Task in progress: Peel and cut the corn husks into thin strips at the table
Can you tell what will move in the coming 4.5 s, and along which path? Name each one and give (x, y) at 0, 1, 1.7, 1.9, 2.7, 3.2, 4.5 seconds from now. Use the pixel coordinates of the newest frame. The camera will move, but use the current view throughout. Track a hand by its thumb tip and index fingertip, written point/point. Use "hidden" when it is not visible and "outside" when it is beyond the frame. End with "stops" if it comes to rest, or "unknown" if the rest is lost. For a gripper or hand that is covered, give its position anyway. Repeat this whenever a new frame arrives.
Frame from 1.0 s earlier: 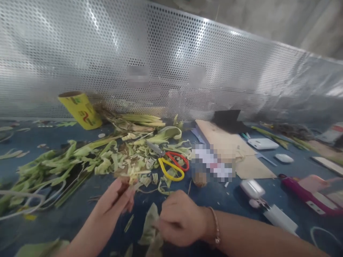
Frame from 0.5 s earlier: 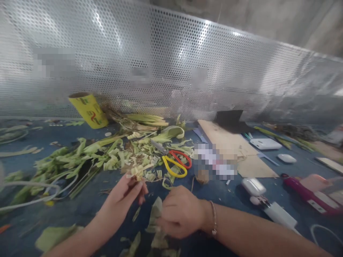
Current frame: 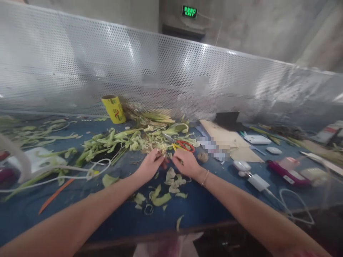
left hand: (167, 157)/(165, 157) (164, 151)/(162, 156) (167, 158)/(161, 153) (168, 159)/(161, 153) (163, 151)/(160, 158) (164, 150)/(158, 159) (163, 154)/(159, 151)
right hand: (172, 158)/(175, 164) (167, 156)/(165, 159) (167, 156)/(166, 158) (168, 156)/(167, 159) (167, 156)/(164, 157) (169, 155)/(165, 156) (184, 152)/(188, 149)

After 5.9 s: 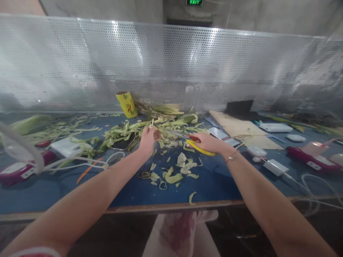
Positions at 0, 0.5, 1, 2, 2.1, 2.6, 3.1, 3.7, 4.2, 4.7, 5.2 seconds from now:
scissors with red and yellow handles: (190, 141) (190, 141) (188, 142) (191, 138) (191, 137) (187, 138) (187, 138) (187, 139) (188, 139) (194, 136) (206, 144)
small pale corn husk piece: (153, 127) (157, 126) (157, 127) (157, 127) (157, 127) (158, 134) (161, 136) (161, 137) (162, 136) (159, 132) (169, 140)
left hand: (155, 126)/(153, 130) (158, 127)/(157, 131) (158, 127)/(157, 130) (158, 127)/(157, 130) (159, 126)/(157, 130) (160, 126)/(156, 132) (162, 128)/(155, 135) (163, 128)/(156, 135) (163, 128)/(157, 134) (161, 127)/(157, 131) (174, 135)/(169, 140)
right hand: (188, 144)/(189, 143) (188, 144)/(189, 144) (186, 145)/(191, 147) (189, 141)/(194, 143) (190, 141)/(195, 141) (191, 144)/(192, 137) (191, 145)/(192, 138) (191, 143)/(189, 136) (190, 143)/(192, 140) (193, 138)/(198, 137) (184, 137)/(184, 132)

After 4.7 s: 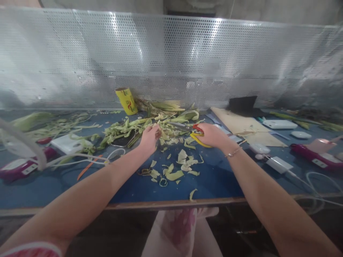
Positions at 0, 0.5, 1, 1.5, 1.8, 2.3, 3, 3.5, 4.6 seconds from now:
scissors with red and yellow handles: (195, 133) (210, 140) stops
small pale corn husk piece: (159, 128) (170, 137) (176, 136) (176, 138) (176, 138) (178, 137) (166, 131) hidden hidden
left hand: (161, 124)/(157, 128) (174, 131)/(170, 136) (181, 142)/(176, 138) (177, 135)/(175, 136) (177, 133)/(173, 135) (181, 138)/(178, 142) (164, 133)/(165, 129) (136, 122)/(132, 115) (154, 133)/(157, 129)
right hand: (194, 135)/(199, 134) (185, 134)/(185, 129) (179, 138)/(175, 133) (178, 138)/(181, 138) (178, 139)/(182, 138) (181, 136)/(184, 135) (184, 135)/(182, 134) (189, 143)/(183, 138) (190, 144)/(181, 140)

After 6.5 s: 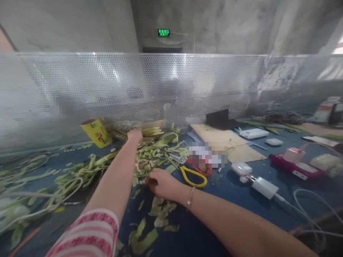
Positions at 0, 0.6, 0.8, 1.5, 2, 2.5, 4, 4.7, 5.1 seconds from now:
large layered green corn husk: hidden (148, 128) (152, 136) (142, 151) (139, 157) (148, 166) (152, 158) (146, 167) (151, 165)
right hand: (151, 186)/(145, 188) (162, 155)/(165, 150) (167, 151)/(171, 144) (163, 157)/(160, 156) (164, 157)/(165, 163) (164, 155)/(164, 160) (171, 152)/(175, 154) (155, 175)/(158, 148) (163, 165)/(162, 155)

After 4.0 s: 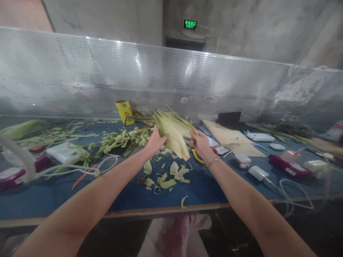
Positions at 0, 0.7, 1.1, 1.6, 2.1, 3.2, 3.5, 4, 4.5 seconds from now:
large layered green corn husk: (174, 133) (169, 139) (173, 138) (173, 135) (177, 130) (176, 128) (176, 130) (187, 132) (187, 131)
left hand: (169, 135)/(164, 129) (166, 138)/(162, 130) (167, 139)/(168, 130) (169, 136)/(168, 128) (184, 154)/(183, 143) (180, 147)/(176, 139) (175, 149)/(178, 140) unknown
right hand: (189, 132)/(191, 135) (175, 146)/(180, 127) (181, 141)/(180, 134) (181, 138)/(182, 133) (184, 136)/(187, 130) (176, 148)/(176, 147) (179, 146)/(179, 146) (194, 133)/(195, 131) (196, 132)/(196, 130)

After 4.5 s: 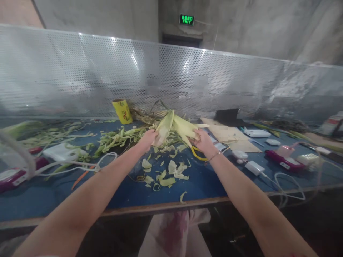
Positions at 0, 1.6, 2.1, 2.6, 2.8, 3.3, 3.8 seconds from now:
large layered green corn husk: (185, 129) (193, 125) (196, 121) (165, 143) (168, 157) (167, 161) (167, 164)
single pale green husk leaf: (164, 128) (148, 127) (157, 123) stops
left hand: (161, 133)/(159, 134) (151, 128)/(149, 128) (158, 116)/(156, 116) (149, 119)/(159, 128) (164, 130)/(170, 139) (173, 149)/(174, 145) (176, 153)/(173, 140)
right hand: (194, 130)/(194, 128) (194, 133)/(198, 130) (193, 131)/(197, 123) (184, 139)/(184, 140) (182, 145)/(183, 147) (180, 142)/(178, 137) (175, 141)/(175, 137)

